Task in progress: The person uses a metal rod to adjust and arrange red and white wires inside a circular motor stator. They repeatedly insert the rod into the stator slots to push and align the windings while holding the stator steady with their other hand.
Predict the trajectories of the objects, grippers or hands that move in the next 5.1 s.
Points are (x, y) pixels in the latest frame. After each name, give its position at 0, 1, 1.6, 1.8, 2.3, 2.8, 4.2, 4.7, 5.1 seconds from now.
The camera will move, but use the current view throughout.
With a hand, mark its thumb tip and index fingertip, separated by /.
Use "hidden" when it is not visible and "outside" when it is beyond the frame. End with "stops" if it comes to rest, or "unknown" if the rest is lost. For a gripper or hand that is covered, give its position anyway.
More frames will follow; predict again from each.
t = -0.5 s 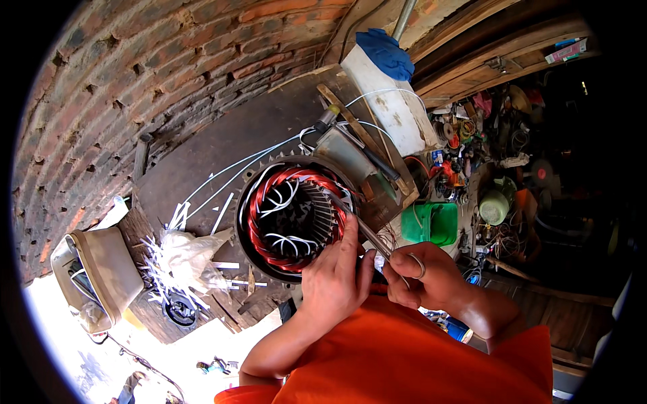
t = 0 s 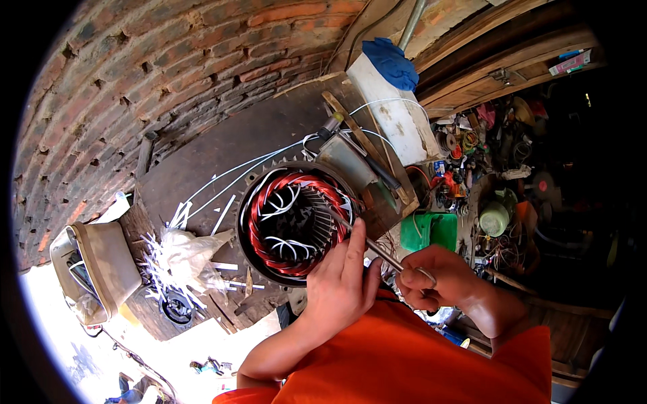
long metal scissors: (379, 250) (379, 226) (380, 223) (379, 220) (377, 214) (372, 204) (367, 183) (363, 181) (360, 180)
left hand: (375, 261)/(357, 220) (374, 241)/(358, 199) (376, 238)/(358, 197) (376, 236)/(355, 194) (374, 232)/(351, 190) (372, 226)/(342, 186) (370, 202)/(335, 170) (366, 200)/(332, 171) (364, 201)/(327, 170)
right hand: (396, 272)/(410, 293) (408, 240)/(409, 266) (410, 236)/(414, 262) (407, 232)/(412, 259) (398, 226)/(411, 252) (400, 209)/(416, 235) (398, 182)/(417, 203) (391, 176)/(414, 196) (387, 175)/(408, 193)

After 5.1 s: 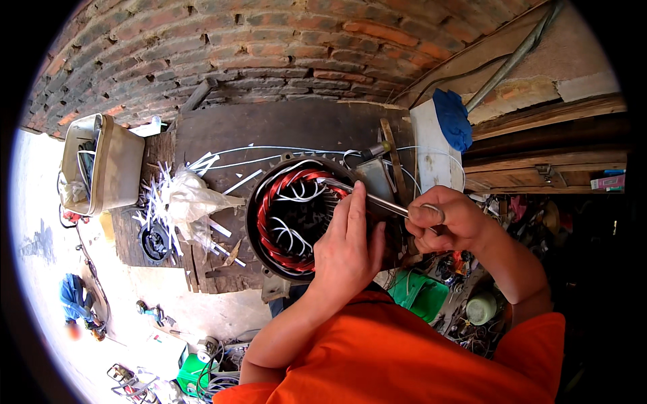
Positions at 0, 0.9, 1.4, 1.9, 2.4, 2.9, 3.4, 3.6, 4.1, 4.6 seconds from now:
long metal scissors: (384, 203) (403, 206) (386, 197) (382, 185) (379, 184) (379, 180) (376, 180) (373, 183) (368, 185) (376, 175)
left hand: (378, 226)/(359, 181) (373, 239)/(364, 202) (362, 228)/(332, 189) (362, 229)/(337, 185) (362, 228)/(337, 184) (361, 228)/(335, 183) (361, 228)/(333, 182) (360, 229)/(331, 184) (357, 227)/(327, 186) (358, 226)/(323, 183)
right hand: (411, 209)/(422, 235) (439, 236)/(444, 247) (412, 207)/(420, 227) (417, 187)/(424, 212) (415, 180)/(425, 207) (410, 174)/(422, 201) (406, 176)/(420, 201) (403, 181)/(419, 203) (389, 187)/(406, 203) (397, 180)/(416, 194)

